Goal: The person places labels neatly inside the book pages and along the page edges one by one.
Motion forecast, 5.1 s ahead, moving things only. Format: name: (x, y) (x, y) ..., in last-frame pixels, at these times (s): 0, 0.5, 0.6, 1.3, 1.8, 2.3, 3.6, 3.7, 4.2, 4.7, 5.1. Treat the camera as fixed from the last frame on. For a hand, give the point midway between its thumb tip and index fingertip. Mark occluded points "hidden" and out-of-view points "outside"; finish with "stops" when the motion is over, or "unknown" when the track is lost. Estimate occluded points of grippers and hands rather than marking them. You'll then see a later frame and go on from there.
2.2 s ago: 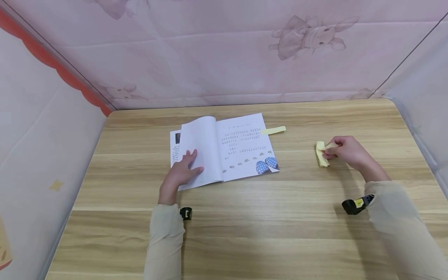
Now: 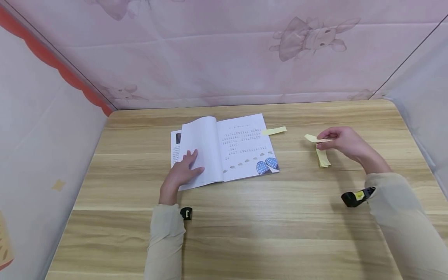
yellow sticky label strip: (317, 139) (307, 138) (303, 138) (290, 140) (283, 143) (277, 141) (270, 139) stops
right hand: (314, 143) (303, 141) (301, 141) (288, 143) (282, 143) (276, 140) (271, 138) stops

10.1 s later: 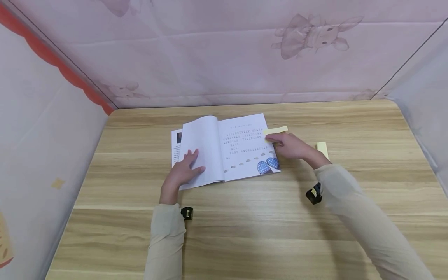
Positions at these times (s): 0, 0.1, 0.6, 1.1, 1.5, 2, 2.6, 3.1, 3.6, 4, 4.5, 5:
right hand: (268, 141) (269, 141) (270, 145) (276, 139) (287, 134) (307, 136) (320, 143) (321, 150) (319, 152) (318, 153) (319, 151) (319, 150)

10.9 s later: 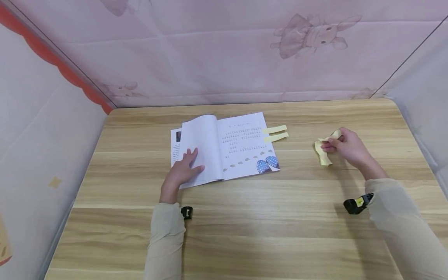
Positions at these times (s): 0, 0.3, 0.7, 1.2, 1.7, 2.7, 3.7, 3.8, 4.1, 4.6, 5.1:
yellow sticky label strip: (332, 137) (334, 135) (329, 135) (314, 136) (304, 138) (282, 145) (275, 148) stops
right hand: (325, 140) (326, 138) (324, 137) (310, 136) (302, 139) (281, 145) (273, 147) stops

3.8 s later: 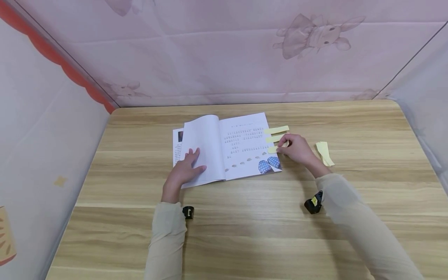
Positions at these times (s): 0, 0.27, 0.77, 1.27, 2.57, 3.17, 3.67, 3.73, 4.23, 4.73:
right hand: (275, 148) (276, 148) (275, 148) (275, 149) (281, 136) (272, 147) (274, 149) (276, 149) (271, 151) (273, 152)

